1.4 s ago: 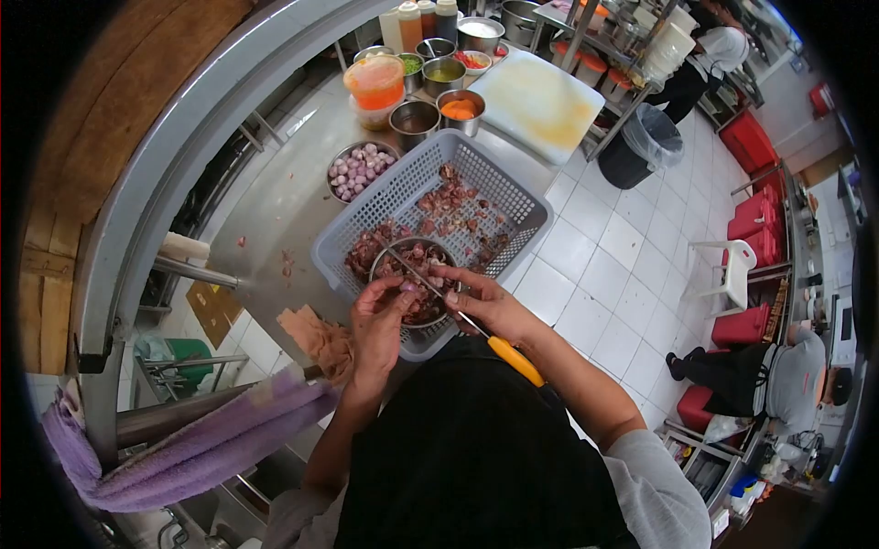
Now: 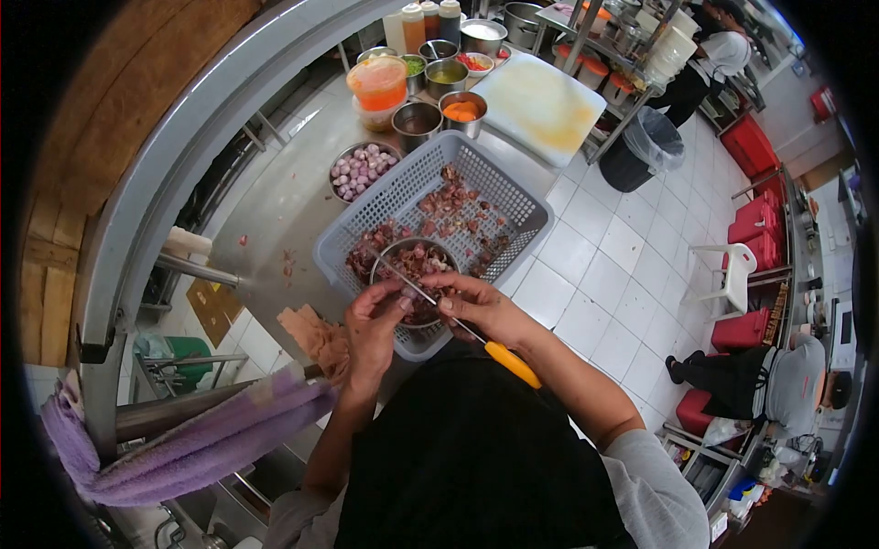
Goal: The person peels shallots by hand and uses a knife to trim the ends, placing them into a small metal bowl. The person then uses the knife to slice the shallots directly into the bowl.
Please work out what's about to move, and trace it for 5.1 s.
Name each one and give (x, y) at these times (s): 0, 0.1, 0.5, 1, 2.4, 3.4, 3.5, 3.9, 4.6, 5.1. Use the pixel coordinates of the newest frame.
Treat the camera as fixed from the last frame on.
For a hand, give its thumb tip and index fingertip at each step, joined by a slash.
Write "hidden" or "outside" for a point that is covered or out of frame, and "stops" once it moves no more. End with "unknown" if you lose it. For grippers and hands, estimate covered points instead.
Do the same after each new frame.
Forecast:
yellow-handled knife: (457, 321) (466, 320) (465, 320) (494, 314) (560, 283) (438, 305) (435, 309) (439, 317) (436, 319) (470, 318)
small purple shallot: (408, 292) (407, 291) (387, 287) (397, 267) hidden hidden hidden hidden hidden hidden
small purple shallot: hidden hidden hidden hidden hidden (397, 293) (395, 297) hidden hidden (418, 295)
left hand: (405, 301)/(401, 283) (401, 297)/(399, 282) (386, 291)/(385, 278) (392, 268)/(394, 261) (468, 244)/(470, 234) (407, 295)/(404, 270) (405, 298)/(401, 275) (408, 302)/(404, 278) (421, 313)/(421, 299) (415, 305)/(417, 283)
right hand: (442, 305)/(422, 284) (447, 299)/(427, 281) (444, 297)/(430, 282) (471, 281)/(456, 270) (563, 258)/(545, 255) (435, 310)/(425, 278) (430, 315)/(421, 281) (437, 328)/(435, 285) (432, 328)/(441, 299) (452, 286)/(452, 289)

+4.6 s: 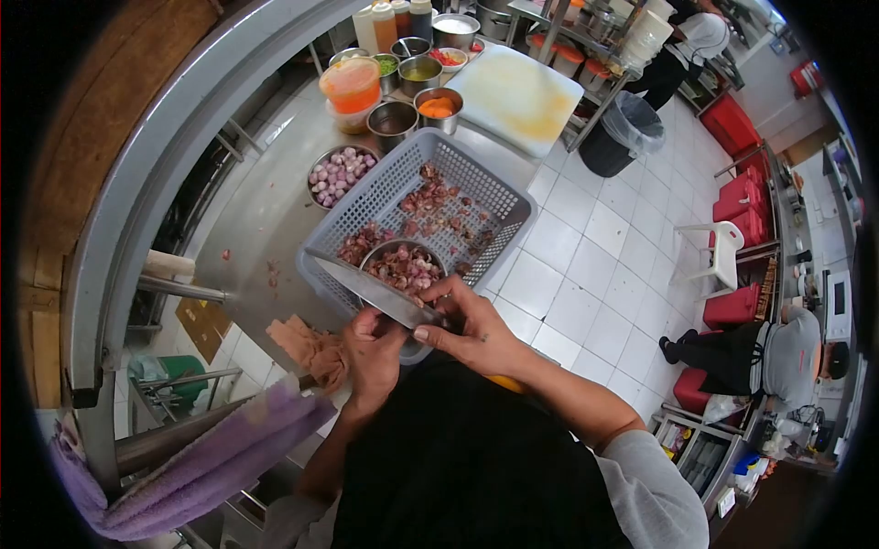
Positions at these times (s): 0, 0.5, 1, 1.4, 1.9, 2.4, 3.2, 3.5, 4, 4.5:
yellow-handled knife: (424, 323) (459, 318) (428, 317) (420, 322) (416, 314) (452, 317) (418, 322) (418, 322) (443, 327) (423, 324)
small purple shallot: hidden (405, 299) (394, 306) (394, 311) (395, 319) (400, 297) hidden hidden (400, 306) hidden
left hand: (409, 317)/(408, 303) (403, 310)/(402, 287) (388, 301)/(392, 283) (391, 307)/(387, 291) (404, 317)/(401, 298) (391, 307)/(391, 289) (383, 305)/(390, 289) (387, 308)/(390, 291) (392, 313)/(397, 294) (393, 311)/(395, 291)
right hand: (421, 333)/(428, 302) (439, 288)/(438, 290) (423, 321)/(414, 290) (419, 335)/(415, 295) (416, 324)/(423, 297) (428, 288)/(430, 291) (418, 330)/(406, 289) (416, 336)/(410, 295) (432, 314)/(419, 299) (424, 331)/(413, 298)

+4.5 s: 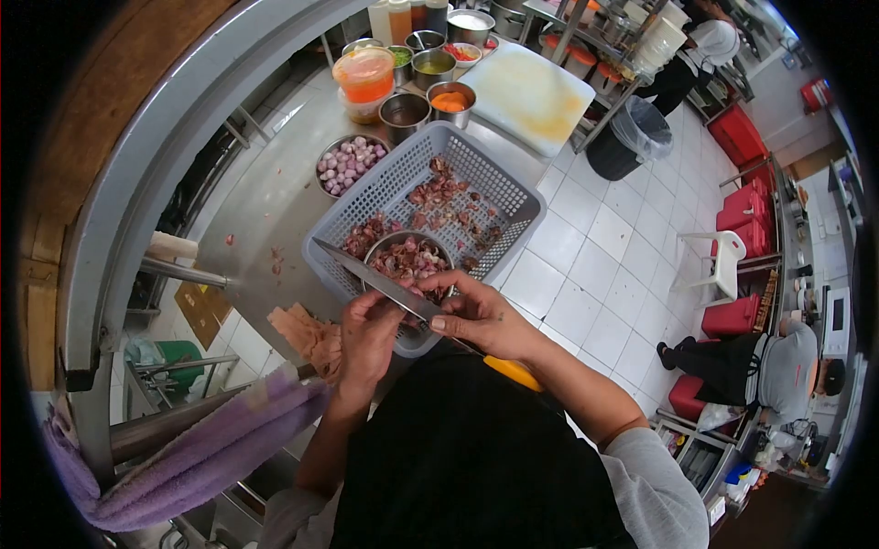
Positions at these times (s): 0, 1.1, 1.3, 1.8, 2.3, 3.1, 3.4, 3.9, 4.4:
yellow-handled knife: (433, 316) (465, 316) (469, 313) (435, 312) (459, 314) (457, 311) (453, 309) (460, 296) (508, 311)
small purple shallot: hidden (407, 292) (404, 291) (400, 297) (406, 284) (366, 287) (319, 260) (340, 145) hidden
left hand: (401, 302)/(404, 281) (400, 297)/(397, 279) (395, 296)/(396, 279) (397, 297)/(392, 274) (395, 293)/(397, 273) (360, 290)/(364, 277) (317, 261)/(317, 252) (345, 144)/(339, 138) (445, 172)/(448, 168)
right hand: (433, 323)/(423, 289) (449, 293)/(432, 280) (449, 290)/(434, 269) (435, 311)/(417, 281) (442, 294)/(420, 279) (436, 290)/(425, 272) (436, 293)/(425, 273) (462, 305)/(458, 283) (503, 323)/(495, 298)

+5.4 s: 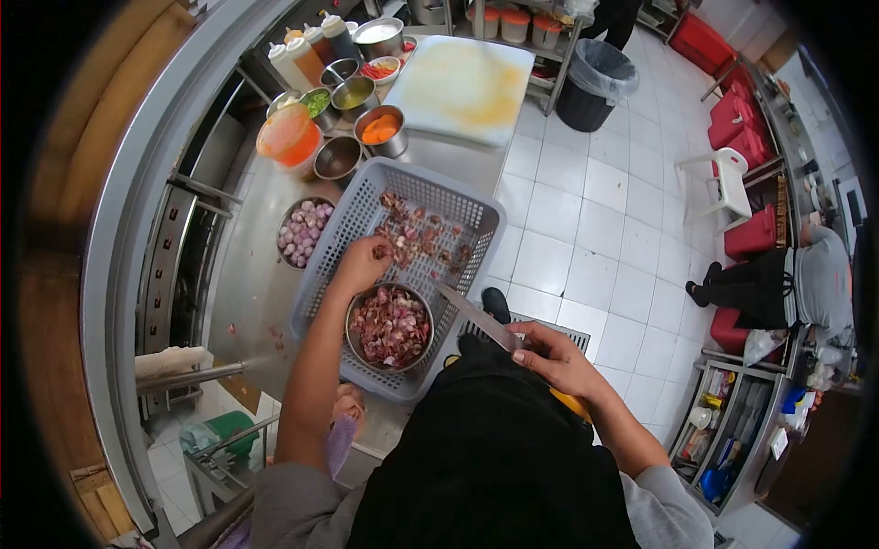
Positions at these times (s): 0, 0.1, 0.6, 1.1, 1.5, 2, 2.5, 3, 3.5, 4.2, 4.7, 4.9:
yellow-handled knife: (514, 344) (516, 341) (514, 338) (517, 336) (410, 356) (397, 378) (389, 380) (426, 372) (401, 374) (402, 374) (434, 364) (433, 367)
small reddish shallot: hidden hidden hidden (390, 245) (385, 277) (379, 324) (373, 379) (381, 356) (377, 369) (383, 361) (377, 351) (368, 355)
left hand: (393, 260)/(386, 250) (393, 256)/(389, 246) (396, 261)/(390, 255) (390, 250)/(394, 243) (381, 342)/(374, 322) (375, 365)/(364, 347) (383, 372)/(377, 357) (377, 363)/(375, 342) (368, 361)/(365, 341) (382, 367)/(375, 348) (371, 360)/(364, 342) (367, 362)/(361, 349)
right hand: (517, 356)/(511, 332) (518, 353)/(511, 330) (516, 348)/(508, 325) (511, 328)/(501, 309) (411, 370)/(398, 328) (396, 395)/(387, 354) (395, 388)/(396, 360) (395, 351)/(401, 349) (398, 382)/(388, 351) (394, 373)/(393, 353) (403, 341)/(409, 339) (405, 350)/(405, 342)

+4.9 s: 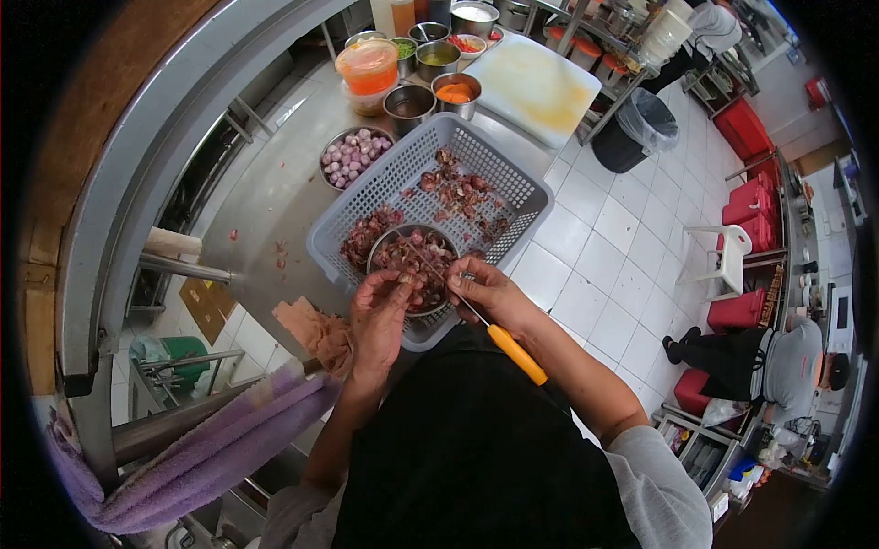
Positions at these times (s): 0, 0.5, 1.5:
yellow-handled knife: (471, 307) (439, 304) (452, 312)
right hand: (451, 280)/(447, 276) (439, 306)/(423, 272) (444, 302)/(429, 268)

